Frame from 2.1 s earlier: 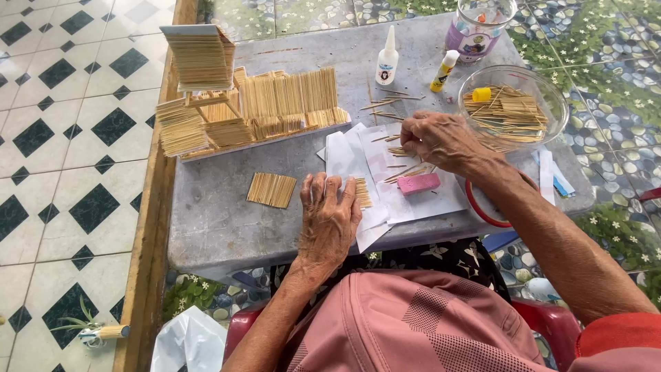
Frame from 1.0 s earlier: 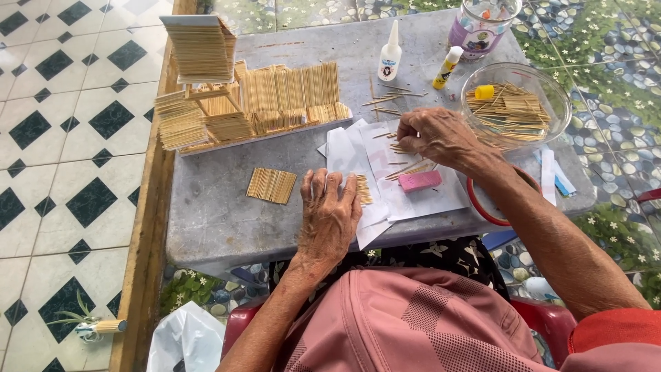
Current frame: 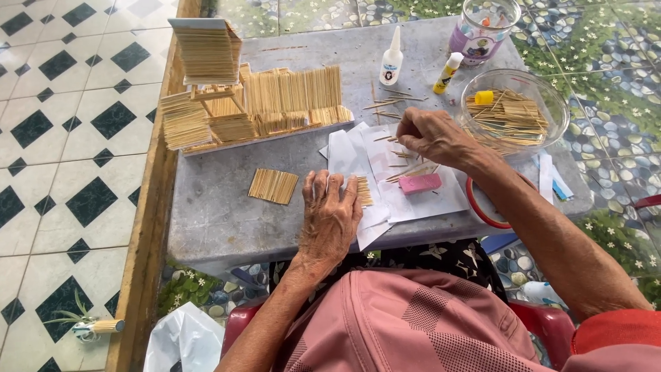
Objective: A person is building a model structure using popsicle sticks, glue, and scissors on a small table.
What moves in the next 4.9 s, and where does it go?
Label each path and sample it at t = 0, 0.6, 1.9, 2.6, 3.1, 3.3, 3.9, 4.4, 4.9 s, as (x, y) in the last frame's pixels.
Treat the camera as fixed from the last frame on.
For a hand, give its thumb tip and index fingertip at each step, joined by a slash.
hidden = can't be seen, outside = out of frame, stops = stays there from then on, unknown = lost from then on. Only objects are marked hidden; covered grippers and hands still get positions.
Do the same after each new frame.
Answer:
short thin wooden stick: (395, 141) (370, 166) (359, 176) (361, 176) (358, 176) stops
right hand: (402, 141)/(403, 136) (370, 163)/(371, 156) (362, 171)/(365, 169) (368, 176)/(370, 172) (366, 172)/(364, 170) (363, 173)/(361, 172) (361, 172)/(357, 173) (377, 186)/(352, 159) (376, 188)/(354, 155)

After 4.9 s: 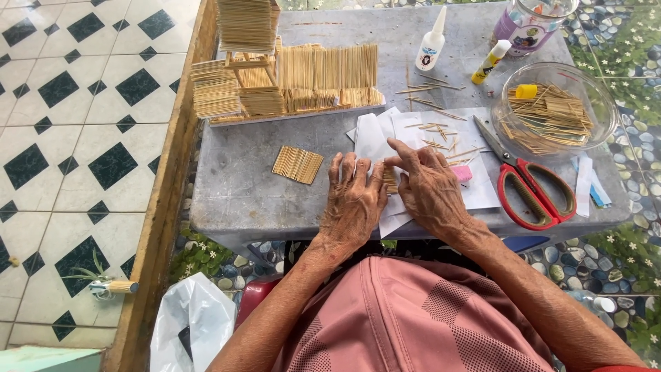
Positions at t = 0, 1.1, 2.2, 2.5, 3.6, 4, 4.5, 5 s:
right hand: (406, 176)/(388, 139) (407, 176)/(392, 140) (412, 172)/(398, 138) (414, 172)/(399, 138) (407, 176)/(389, 143) (407, 175)/(390, 143) (448, 133)/(448, 133) (433, 137)/(442, 139)

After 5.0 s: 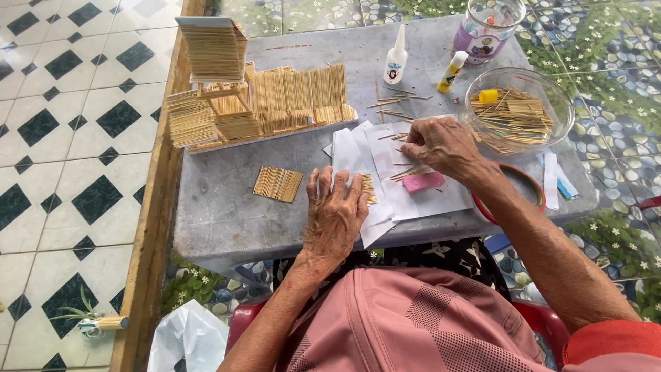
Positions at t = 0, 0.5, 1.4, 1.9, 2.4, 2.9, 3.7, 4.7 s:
short thin wooden stick: hidden (397, 151) (370, 162) (376, 164) (362, 167) (356, 166) (367, 172) (370, 170)
right hand: (404, 147)/(414, 148) (396, 145)/(405, 148) (366, 157)/(369, 153) (381, 157)/(383, 155) (365, 166)/(361, 164) (359, 159)/(356, 156) (372, 169)/(374, 168) (377, 169)/(376, 164)

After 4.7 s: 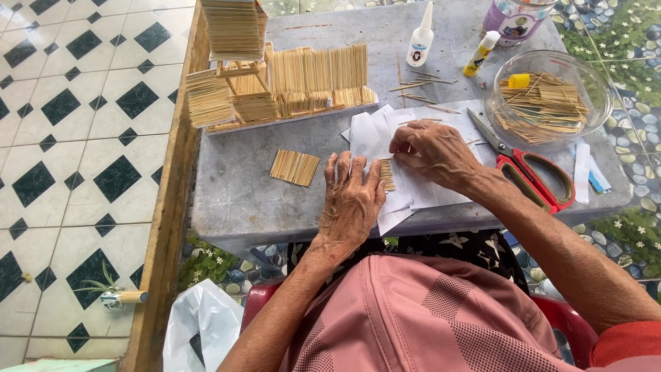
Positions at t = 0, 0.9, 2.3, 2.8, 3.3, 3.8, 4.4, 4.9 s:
right hand: (398, 155)/(397, 150) (392, 157)/(403, 153) (399, 167)/(385, 164) (399, 167)/(387, 162) (408, 168)/(394, 163) (409, 171)/(391, 161) (438, 124)/(437, 121) (432, 129)/(442, 133)

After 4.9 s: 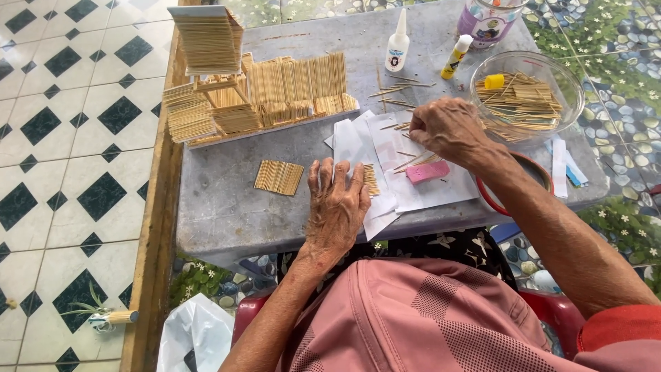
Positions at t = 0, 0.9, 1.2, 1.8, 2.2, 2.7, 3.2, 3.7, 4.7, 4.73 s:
short thin wooden stick: hidden (407, 140) (409, 140) (377, 157) (367, 163) (366, 165) (373, 163) (369, 163) stops
right hand: (413, 133)/(422, 136) (415, 139)/(424, 143) (417, 139)/(425, 141) (380, 152)/(379, 152) (368, 158)/(370, 158) (369, 160)/(366, 161) (383, 161)/(385, 156) (369, 161)/(382, 158) (392, 171)/(375, 151) (392, 170)/(375, 151)

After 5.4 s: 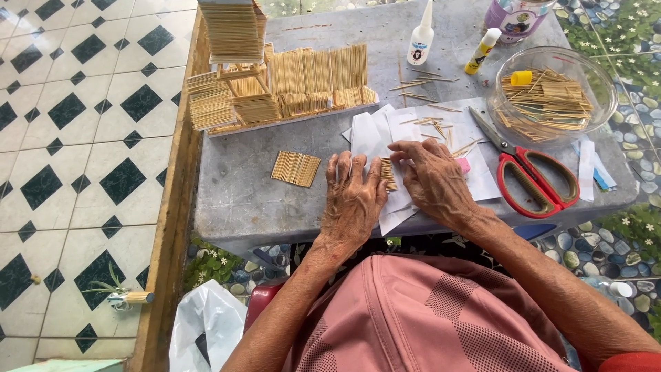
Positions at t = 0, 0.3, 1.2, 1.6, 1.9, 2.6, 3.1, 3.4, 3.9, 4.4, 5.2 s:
red-handled scissors: (517, 160) (517, 160) (517, 160) (517, 160) (517, 160) (517, 160) (521, 160) (521, 153) (440, 204) (540, 160) (600, 250)
right hand: (406, 164)/(390, 147) (406, 166)/(392, 142) (412, 165)/(396, 139) (410, 164)/(395, 140) (415, 180)/(396, 143) (480, 161)/(471, 156) (528, 189)/(545, 168) (535, 187)/(544, 190) (449, 235)/(448, 228) (546, 196)/(553, 186) (578, 287)/(613, 250)

